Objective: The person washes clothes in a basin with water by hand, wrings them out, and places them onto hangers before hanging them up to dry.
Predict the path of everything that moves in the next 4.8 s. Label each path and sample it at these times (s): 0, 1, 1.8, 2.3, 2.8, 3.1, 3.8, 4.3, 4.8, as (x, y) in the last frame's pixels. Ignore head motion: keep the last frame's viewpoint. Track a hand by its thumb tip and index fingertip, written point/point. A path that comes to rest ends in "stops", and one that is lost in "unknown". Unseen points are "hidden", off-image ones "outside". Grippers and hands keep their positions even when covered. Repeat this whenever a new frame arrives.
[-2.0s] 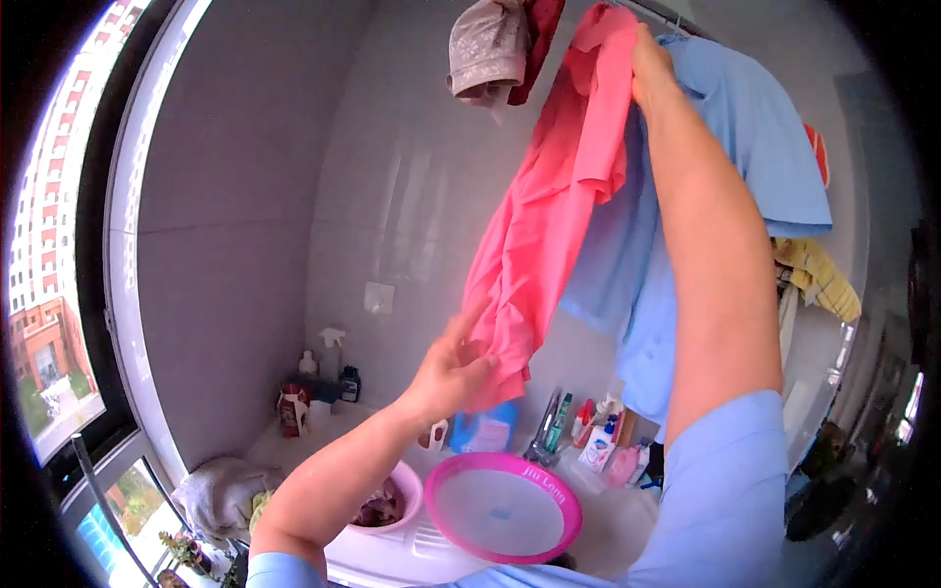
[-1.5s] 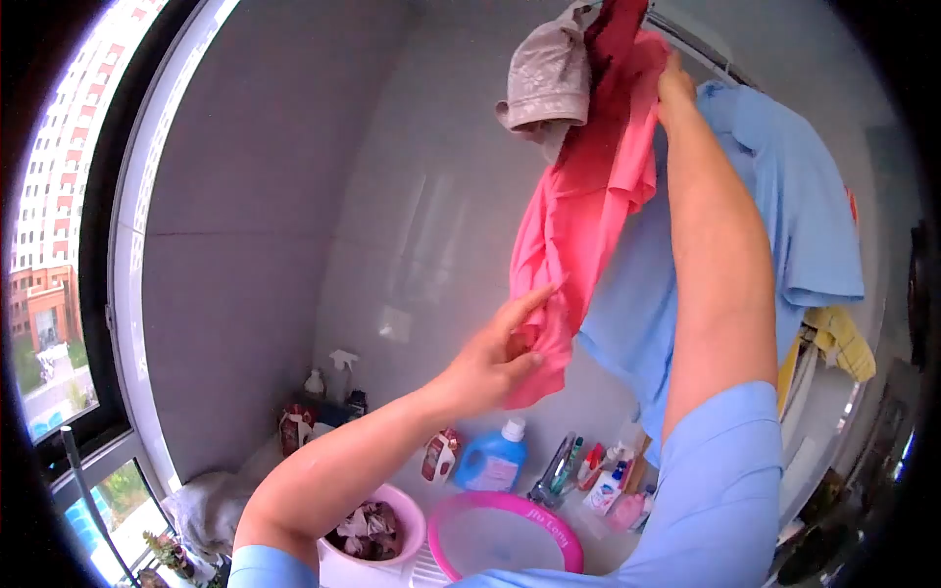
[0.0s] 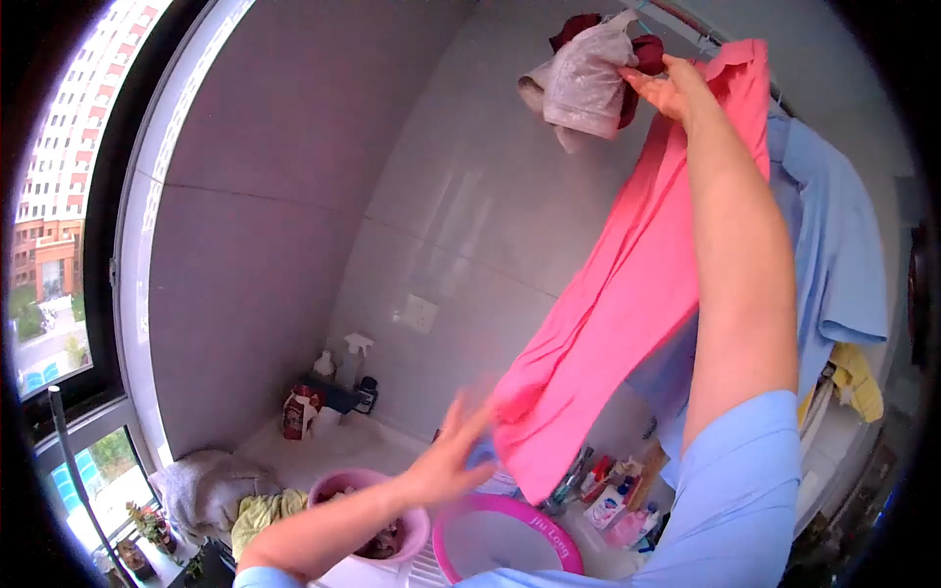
blue clothes hanger: (647, 26) hidden (811, 552) outside hidden hidden hidden hidden hidden
dark red underwear: (640, 62) hidden outside outside hidden hidden hidden hidden hidden
pale beige patterned underwear: (581, 81) (667, 71) outside hidden hidden hidden hidden hidden hidden
left hand: (490, 463)/(496, 403) (300, 525)/(278, 486) outside outside outside outside unknown
right hand: (652, 58)/(635, 63) (777, 43)/(753, 34) unknown

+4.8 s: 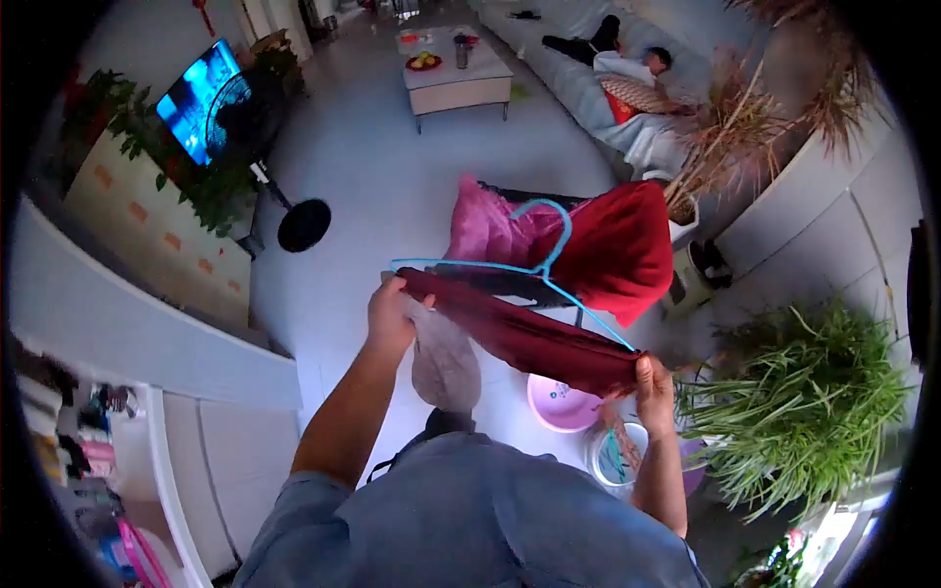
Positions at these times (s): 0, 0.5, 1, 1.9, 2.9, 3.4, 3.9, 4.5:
blue clothes hanger: (541, 275) (541, 213) (579, 177) (738, 207) (411, 290) (285, 543) outside (159, 582)
dark red underwear: (529, 338) (505, 230) (580, 213) (590, 227) hidden hidden hidden hidden
pale beige patterned underwear: (444, 360) (454, 234) (490, 164) (585, 198) (475, 209) hidden hidden hidden
left hand: (397, 277)/(409, 269) (451, 186)/(458, 189) (499, 150)/(507, 153) (586, 215)/(582, 217) (425, 273)/(408, 280) (285, 543)/(289, 547) outside unknown
right hand: (644, 360)/(624, 370) (562, 214)/(556, 221) (606, 182)/(602, 183) (751, 221)/(752, 213) (429, 265)/(423, 274) (287, 535)/(284, 536) (204, 582)/(208, 587) (144, 565)/(150, 568)

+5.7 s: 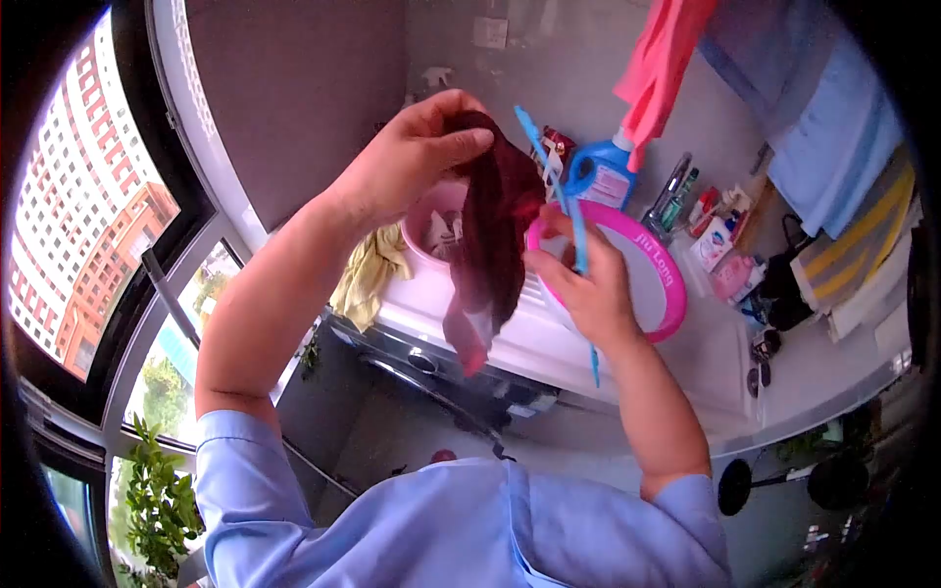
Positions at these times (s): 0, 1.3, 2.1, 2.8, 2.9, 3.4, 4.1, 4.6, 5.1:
blue clothes hanger: (576, 235) (615, 227) (568, 228) (711, 224) (723, 227) (598, 315) (693, 394) (546, 397) (548, 381)
dark red underwear with white tag: (493, 228) (501, 349) (558, 363) (582, 380) (588, 394) (586, 422) (528, 413) (486, 452) (497, 431)
left hand: (486, 134)/(494, 131) (430, 326)/(458, 279) (507, 341)/(510, 334) (459, 398)/(447, 388) (437, 388)/(423, 383) (547, 454)/(571, 420) (427, 389)/(411, 380) (402, 413)/(394, 406) (445, 388)/(426, 384)
right hand: (536, 254)/(544, 226) (641, 249)/(636, 254) (631, 273)/(615, 266) (744, 272)/(728, 256) (749, 289)/(733, 273) (644, 357)/(633, 344) (659, 388)/(650, 373) (591, 412)/(594, 405) (564, 400)/(562, 380)

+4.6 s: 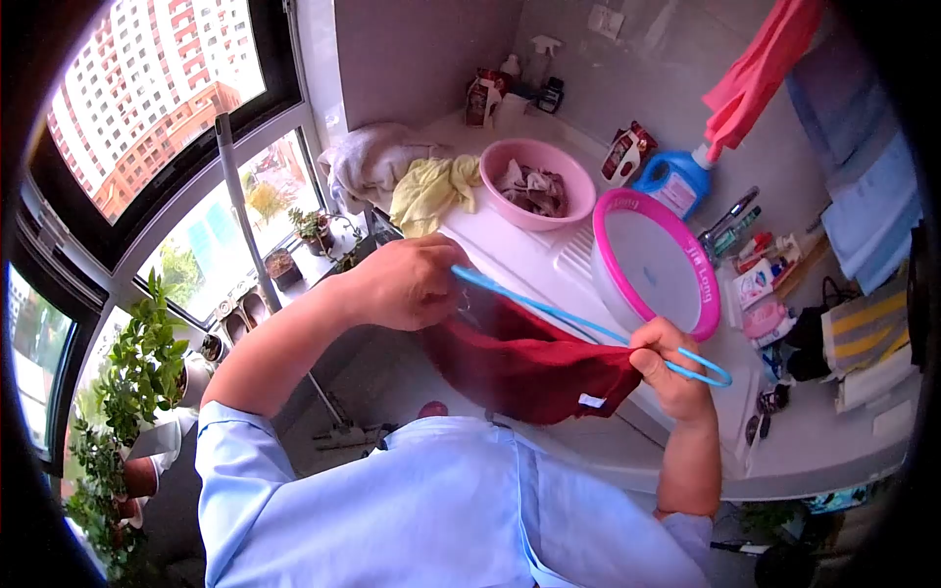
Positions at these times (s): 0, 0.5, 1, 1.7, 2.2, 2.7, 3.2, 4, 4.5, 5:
coral pink shirt: (757, 73) (757, 73) (757, 73) (757, 73) (757, 73) (757, 73) (757, 73) (757, 73) (757, 73) (792, 8)
blue clothes hanger: (595, 328) (603, 311) (641, 247) (553, 124) (570, 127) (603, 64) (542, 2) (449, 24) (524, 23) (682, 72)
dark red underwear with white tag: (522, 367) (542, 346) (564, 296) (588, 305) (563, 291) (648, 245) (548, 144) (448, 70) (498, 107) (667, 149)
left hand: (449, 308)/(443, 299) (503, 291)/(488, 280) (506, 215)/(492, 216) (380, 143)/(363, 160) (381, 109)/(361, 126) (418, 95)/(409, 116) (412, 21)/(403, 36) (450, 4)/(452, 23) (545, 7)/(528, 19) (721, 69)/(725, 72)
right hand: (633, 354)/(634, 354) (613, 333)/(615, 315) (649, 299)/(676, 266) (759, 391)/(751, 377) (748, 359)/(716, 321) (806, 325)/(789, 293) (739, 183)/(706, 168) (537, 80)/(530, 89) (744, 139)/(741, 138) (760, 97)/(762, 94)

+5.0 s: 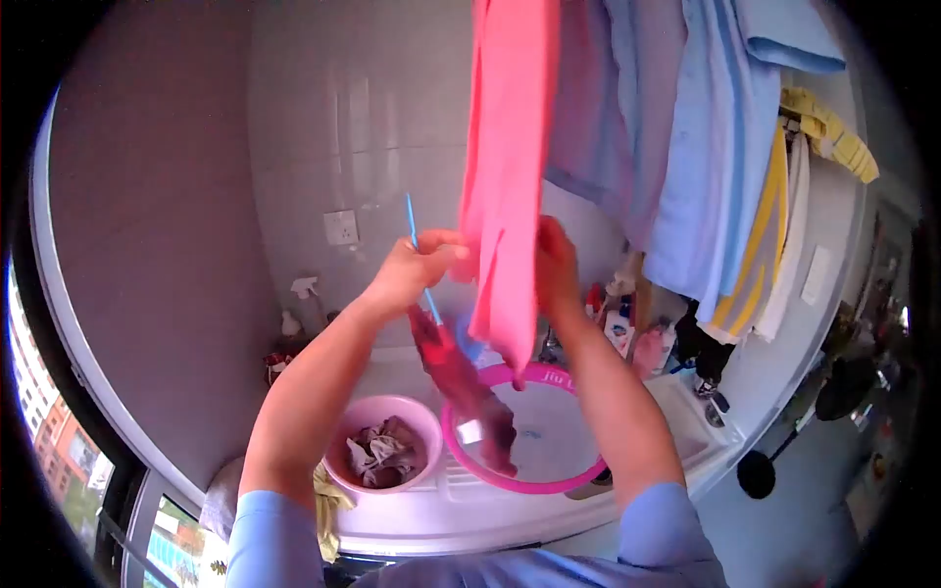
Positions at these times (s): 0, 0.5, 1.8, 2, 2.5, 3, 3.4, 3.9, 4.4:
coral pink shirt: (507, 147) (514, 163) (499, 161) (537, 161) (477, 123) (418, 137) (396, 130) (451, 132) (399, 120)
blue clothes hanger: (426, 291) (439, 296) (284, 270) (357, 293) (333, 268) (186, 309) (161, 340) (164, 336) (151, 361)
dark red underwear with white tag: (463, 390) (464, 407) (350, 370) (377, 425) (406, 393) (268, 500) (318, 530) (353, 568) (288, 553)
left hand: (461, 252)/(467, 247) (478, 254)/(480, 261) (312, 220)/(311, 222) (427, 226)/(414, 240) (383, 187)/(369, 216) (241, 194)/(224, 247) (217, 203)/(202, 256) (243, 182)/(227, 243) (211, 207)/(192, 267)
right hand: (514, 236)/(514, 227) (512, 251)/(503, 249) (613, 207)/(592, 215) (545, 216)/(523, 212) (532, 198)/(530, 192) (488, 171)/(493, 176) (497, 148)/(494, 154) (550, 170)/(542, 168) (536, 163)/(529, 164)

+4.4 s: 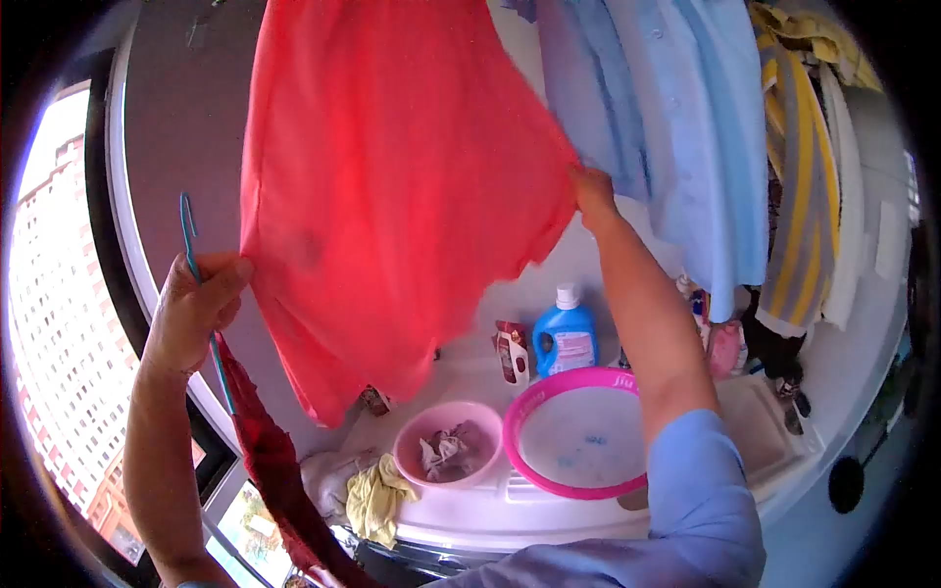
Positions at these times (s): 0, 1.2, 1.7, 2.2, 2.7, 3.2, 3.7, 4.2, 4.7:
coral pink shirt: (390, 169) (513, 209) stops
blue clothes hanger: (215, 345) (289, 386) (238, 413) (227, 422) (290, 424) (297, 392) (257, 366) (266, 367) (298, 381)
dark red underwear with white tag: (276, 470) (331, 455) (264, 461) (255, 465) (306, 499) (329, 466) (239, 473) (310, 447) (342, 452)
taupe patterned underwear: (451, 451) (451, 451) (451, 451) (444, 454) (379, 381) (339, 387) (314, 397) (338, 394) (352, 385)
left hand: (244, 264)/(238, 297) (306, 348)/(312, 361) (247, 380)/(255, 383) (229, 390)/(243, 392) (299, 396)/(305, 362) (308, 370)/(316, 369) (277, 339)/(300, 322) (281, 337)/(294, 337) (315, 344)/(320, 361)
right hand: (563, 169)/(560, 170) outside (364, 557)/(349, 544) (447, 440)/(444, 421) (373, 321)/(377, 311) (353, 338)/(372, 340) (364, 472)/(358, 420) (422, 429)/(417, 403) (332, 343)/(340, 323)

